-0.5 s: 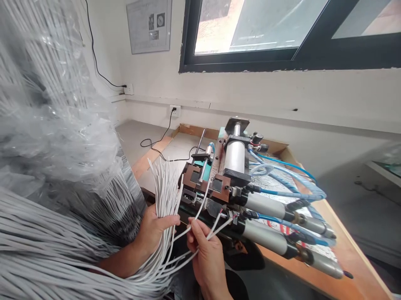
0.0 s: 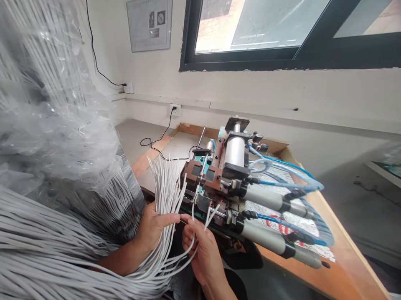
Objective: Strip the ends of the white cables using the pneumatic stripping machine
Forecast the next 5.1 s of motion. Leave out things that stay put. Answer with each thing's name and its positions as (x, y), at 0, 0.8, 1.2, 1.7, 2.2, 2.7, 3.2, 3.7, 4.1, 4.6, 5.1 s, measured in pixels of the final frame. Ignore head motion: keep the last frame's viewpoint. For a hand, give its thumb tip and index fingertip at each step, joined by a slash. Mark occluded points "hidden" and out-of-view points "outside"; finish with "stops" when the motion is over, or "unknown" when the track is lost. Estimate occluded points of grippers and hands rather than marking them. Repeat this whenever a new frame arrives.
large bundle of white cables: (167, 203) (169, 197) (171, 197) (168, 200) (167, 200) (165, 200) (166, 199) (163, 203) (163, 201) (166, 205) (159, 213)
small bunch of stripped white cables: (210, 217) (217, 225) (215, 212) (217, 223) (210, 213) (216, 218) (215, 210) (217, 227) (215, 219) (195, 249) (207, 269)
single white cable: hidden hidden hidden hidden hidden hidden hidden hidden hidden (174, 246) (178, 256)
left hand: (179, 216)/(177, 210) (181, 208)/(179, 204) stops
right hand: (189, 218)/(181, 217) (190, 221)/(188, 224) (192, 212)/(187, 213) (192, 217)/(190, 220) (186, 213)/(182, 213) (193, 210)/(193, 215) (190, 205)/(189, 210) (190, 219)/(187, 219) (190, 216)/(187, 218) (178, 266)/(173, 272) (179, 271)/(175, 258)

